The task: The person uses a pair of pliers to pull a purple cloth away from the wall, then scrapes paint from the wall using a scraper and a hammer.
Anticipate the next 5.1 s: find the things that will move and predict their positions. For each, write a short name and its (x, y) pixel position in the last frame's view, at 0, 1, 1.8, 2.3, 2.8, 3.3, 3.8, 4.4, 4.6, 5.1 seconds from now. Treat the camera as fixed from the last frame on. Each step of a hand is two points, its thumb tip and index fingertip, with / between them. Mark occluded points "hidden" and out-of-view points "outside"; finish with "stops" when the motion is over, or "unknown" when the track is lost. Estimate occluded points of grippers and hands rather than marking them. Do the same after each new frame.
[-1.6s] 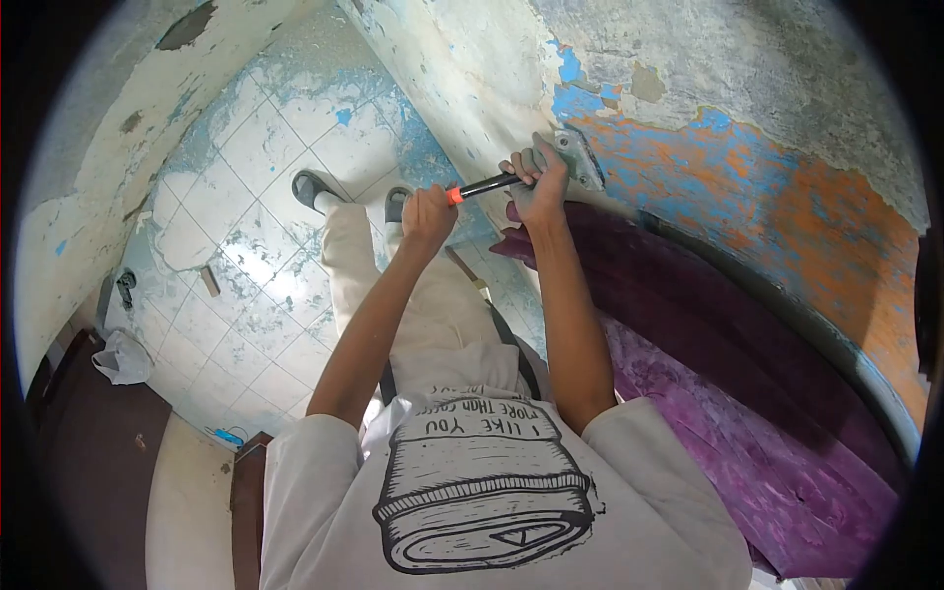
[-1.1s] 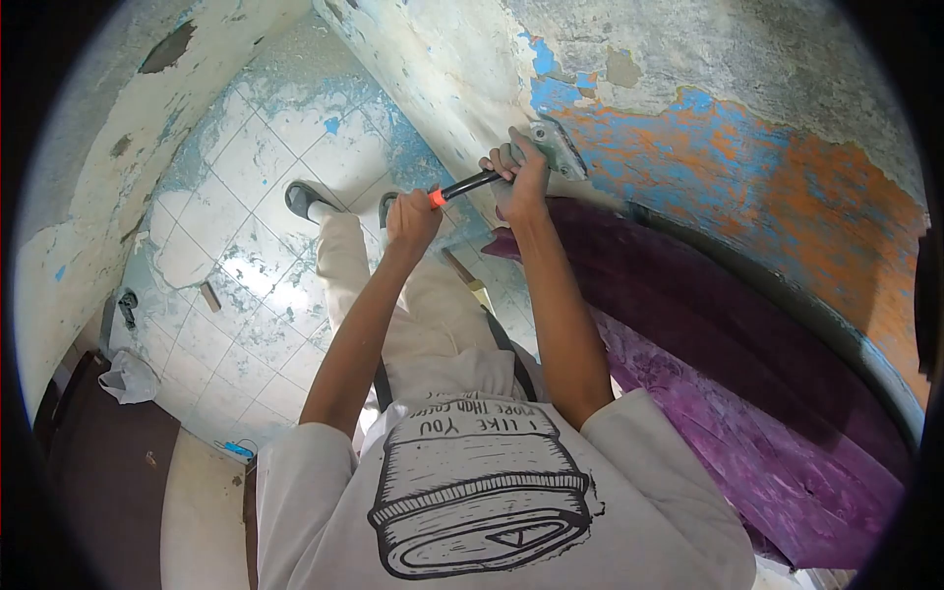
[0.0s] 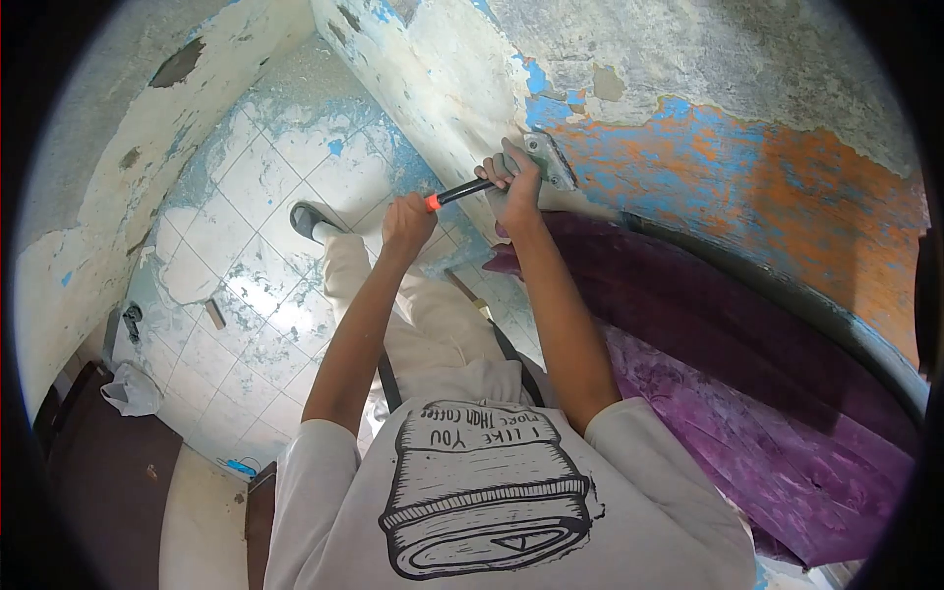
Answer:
long scraper with black and orange handle: (478, 184) (478, 197) (489, 222) (496, 219) (494, 215) (491, 216) (502, 243) (532, 213) (543, 203) (531, 216)
left hand: (430, 200)/(417, 211) (435, 217)/(421, 226) (468, 264)/(446, 272) (462, 250)/(449, 257) (453, 250)/(443, 249) (459, 251)/(444, 256) (453, 285)/(435, 275) (488, 246)/(454, 249) (503, 228)/(468, 236) (483, 238)/(458, 247)
right hand: (506, 142)/(518, 167) (502, 148)/(519, 173) (513, 160)/(517, 177) (519, 163)/(529, 177) (515, 161)/(528, 173) (519, 163)/(531, 184) (558, 188)/(554, 204) (599, 161)/(596, 190) (615, 144)/(610, 154) (599, 165)/(596, 173)

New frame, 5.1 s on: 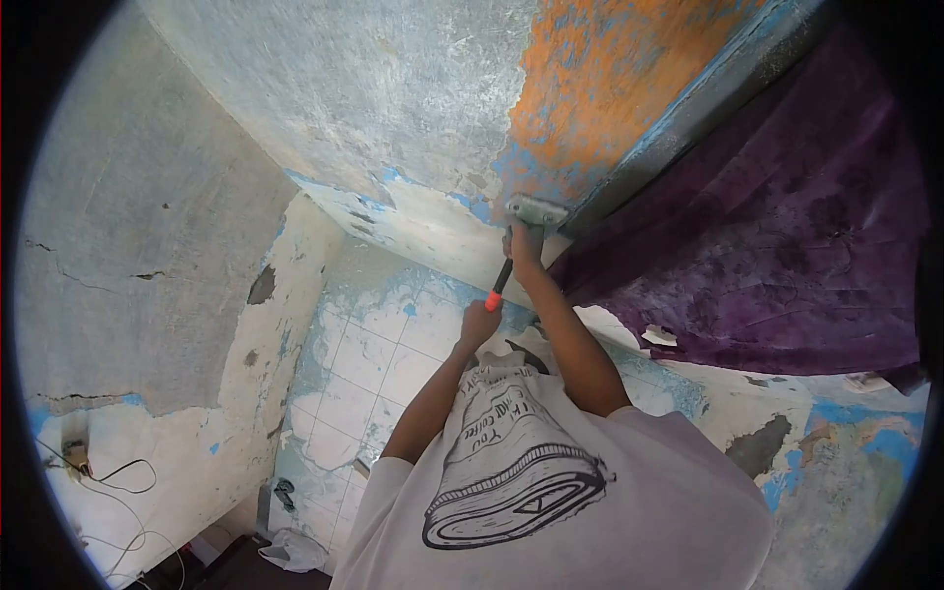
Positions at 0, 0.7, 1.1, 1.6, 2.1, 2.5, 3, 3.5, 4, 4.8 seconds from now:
long scraper with black and orange handle: (506, 268) (501, 253) (496, 266) (504, 256) (497, 270) (502, 256) (500, 265) (484, 261) (502, 283) (511, 283)
left hand: (497, 300)/(490, 314) (496, 291)/(488, 301) (487, 301)/(479, 313) (498, 287)/(489, 296) (486, 303)/(475, 310) (492, 288)/(485, 297) (485, 302)/(475, 306) (493, 301)/(482, 306) (510, 310)/(496, 328) (504, 321)/(497, 327)
right hand: (506, 217)/(509, 221) (496, 192)/(498, 195) (496, 210)/(503, 216) (500, 203)/(509, 211) (495, 221)/(506, 229) (500, 204)/(509, 211) (501, 217)/(509, 230) (486, 222)/(485, 230) (499, 241)/(505, 261) (506, 233)/(517, 244)

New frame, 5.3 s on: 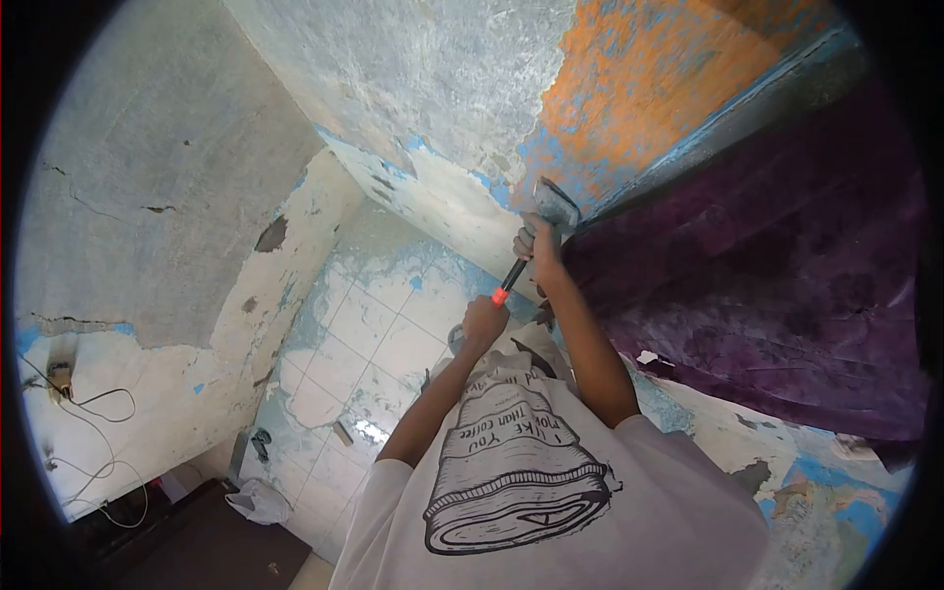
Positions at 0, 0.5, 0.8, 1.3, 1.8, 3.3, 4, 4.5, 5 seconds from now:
long scraper with black and orange handle: (518, 267) (518, 268) (515, 256) (510, 257) (515, 256) (507, 250) (536, 230) (525, 236) (531, 243)
left hand: (499, 307)/(491, 312) (499, 306)/(491, 308) (498, 299)/(488, 301) (492, 297)/(481, 298) (500, 296)/(491, 298) (496, 279)/(484, 290) (522, 263)/(513, 278) (506, 268)/(497, 274) (516, 272)/(509, 279)
right hand: (524, 218)/(537, 232) (521, 218)/(532, 234) (521, 200)/(535, 218) (516, 209)/(525, 223) (520, 201)/(530, 218) (514, 185)/(523, 202) (546, 164)/(554, 180) (532, 181)/(549, 199) (534, 191)/(550, 209)

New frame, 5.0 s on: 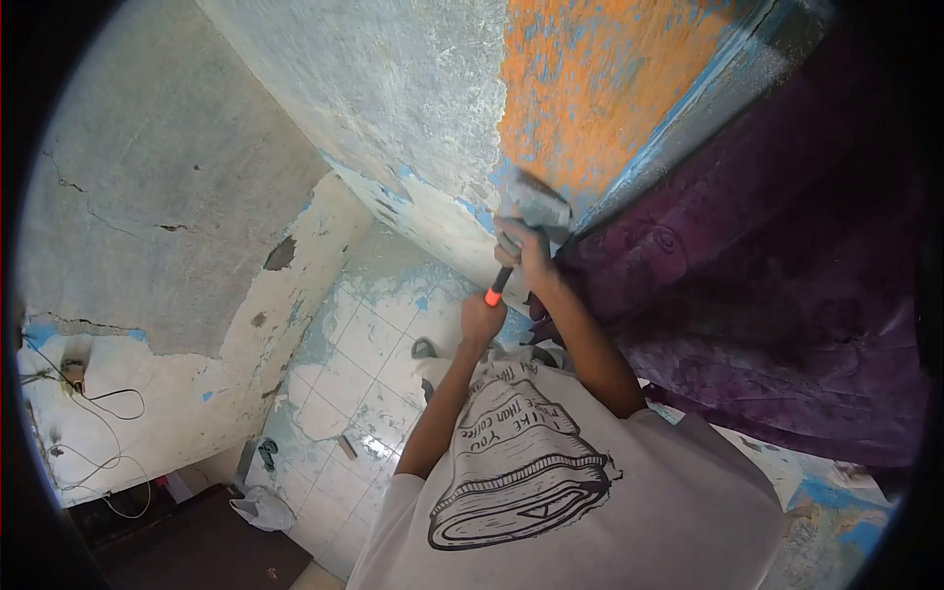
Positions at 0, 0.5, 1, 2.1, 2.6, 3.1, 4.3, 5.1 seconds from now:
long scraper with black and orange handle: (506, 270) (512, 289) (509, 295) (506, 280) (504, 280) (507, 282) (497, 297) (494, 289)
left hand: (497, 298)/(491, 304) (504, 320)/(500, 327) (498, 324)/(491, 331) (499, 315)/(487, 311) (499, 310)/(497, 318) (499, 313)/(495, 323) (493, 322)/(484, 332) (491, 310)/(483, 335)
right hand: (501, 220)/(518, 237) (507, 237)/(526, 254) (508, 241)/(527, 261) (532, 210)/(520, 235) (526, 208)/(521, 240) (527, 204)/(521, 236) (519, 229)/(514, 261) (502, 226)/(504, 253)

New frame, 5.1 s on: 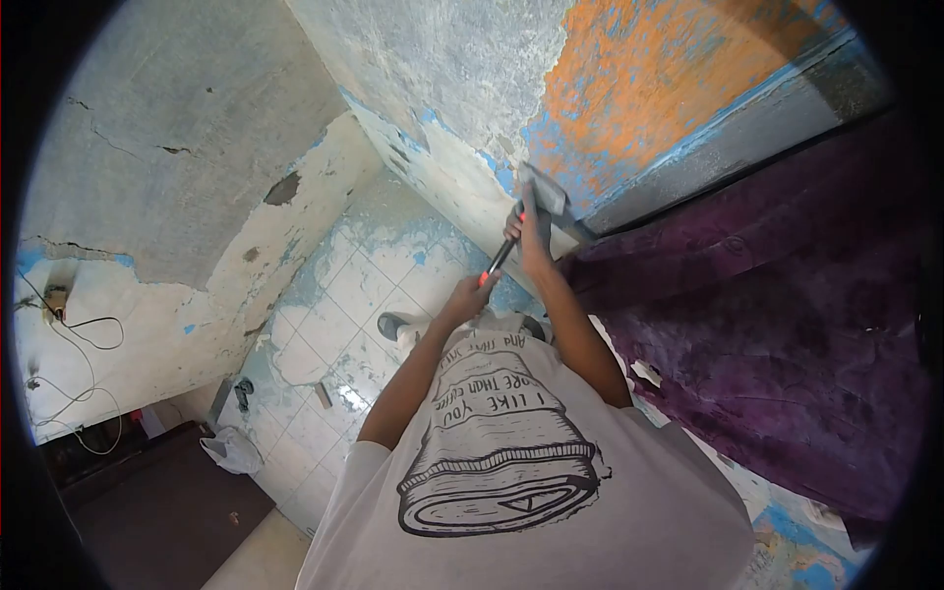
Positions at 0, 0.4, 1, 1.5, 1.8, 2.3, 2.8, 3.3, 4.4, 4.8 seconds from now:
long scraper with black and orange handle: (504, 249) (499, 227) (526, 278) (530, 285) (544, 248) (563, 233) (551, 230) (541, 231) (512, 229) (520, 238)
left hand: (497, 271)/(484, 295) (469, 263)/(496, 283) (498, 233)/(520, 239) (504, 259)/(525, 276) (544, 262)/(531, 224) (607, 192)/(600, 210) (588, 195)/(579, 216) (578, 193)/(570, 209) (548, 201)/(540, 211) (552, 200)/(553, 212)
right hand: (526, 184)/(523, 213) (494, 233)/(495, 235) (552, 335)/(551, 310) (578, 287)/(564, 331) (599, 292)/(604, 332) (543, 321)/(576, 314) (523, 298)/(559, 306) (490, 303)/(518, 312) (489, 278)/(507, 281) (484, 288)/(500, 294)

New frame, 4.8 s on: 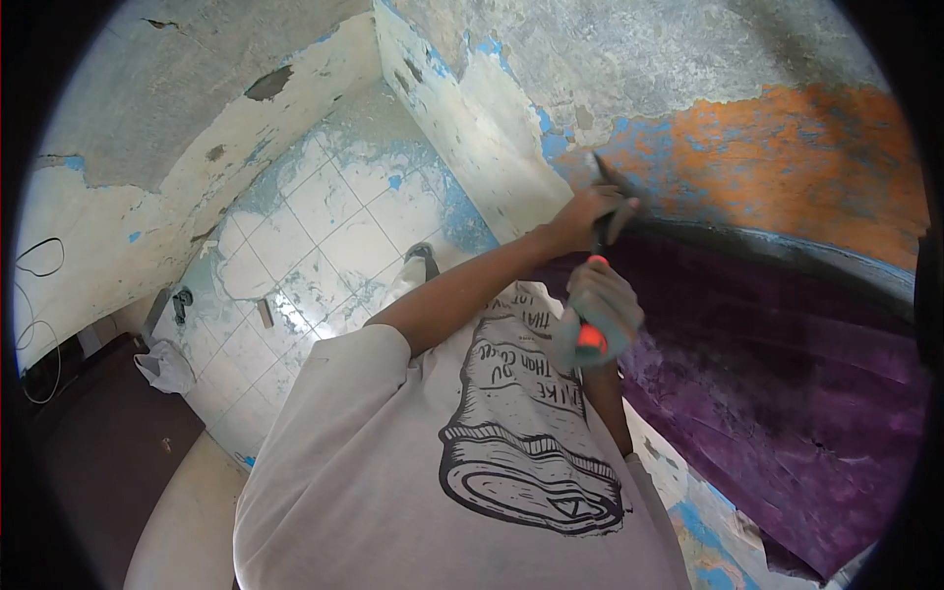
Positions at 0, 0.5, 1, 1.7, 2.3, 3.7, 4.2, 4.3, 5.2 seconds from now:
long scraper with black and orange handle: (599, 242) (605, 233) (611, 238) (595, 224) (615, 237) (605, 235) (613, 259) (606, 260) (588, 170)
left hand: (627, 206)/(620, 215) (636, 197)/(620, 214) (639, 204)/(627, 217) (620, 198)/(603, 213) (644, 202)/(625, 219) (627, 207)/(617, 221) (655, 210)/(639, 219) (638, 207)/(624, 215) (532, 246)/(541, 227)
right hand: (569, 297)/(587, 311) (586, 295)/(598, 311) (596, 296)/(605, 313) (586, 263)/(588, 282) (583, 292)/(599, 309) (588, 294)/(605, 304) (540, 361)/(559, 356) (544, 372)/(566, 369) (565, 193)/(576, 187)

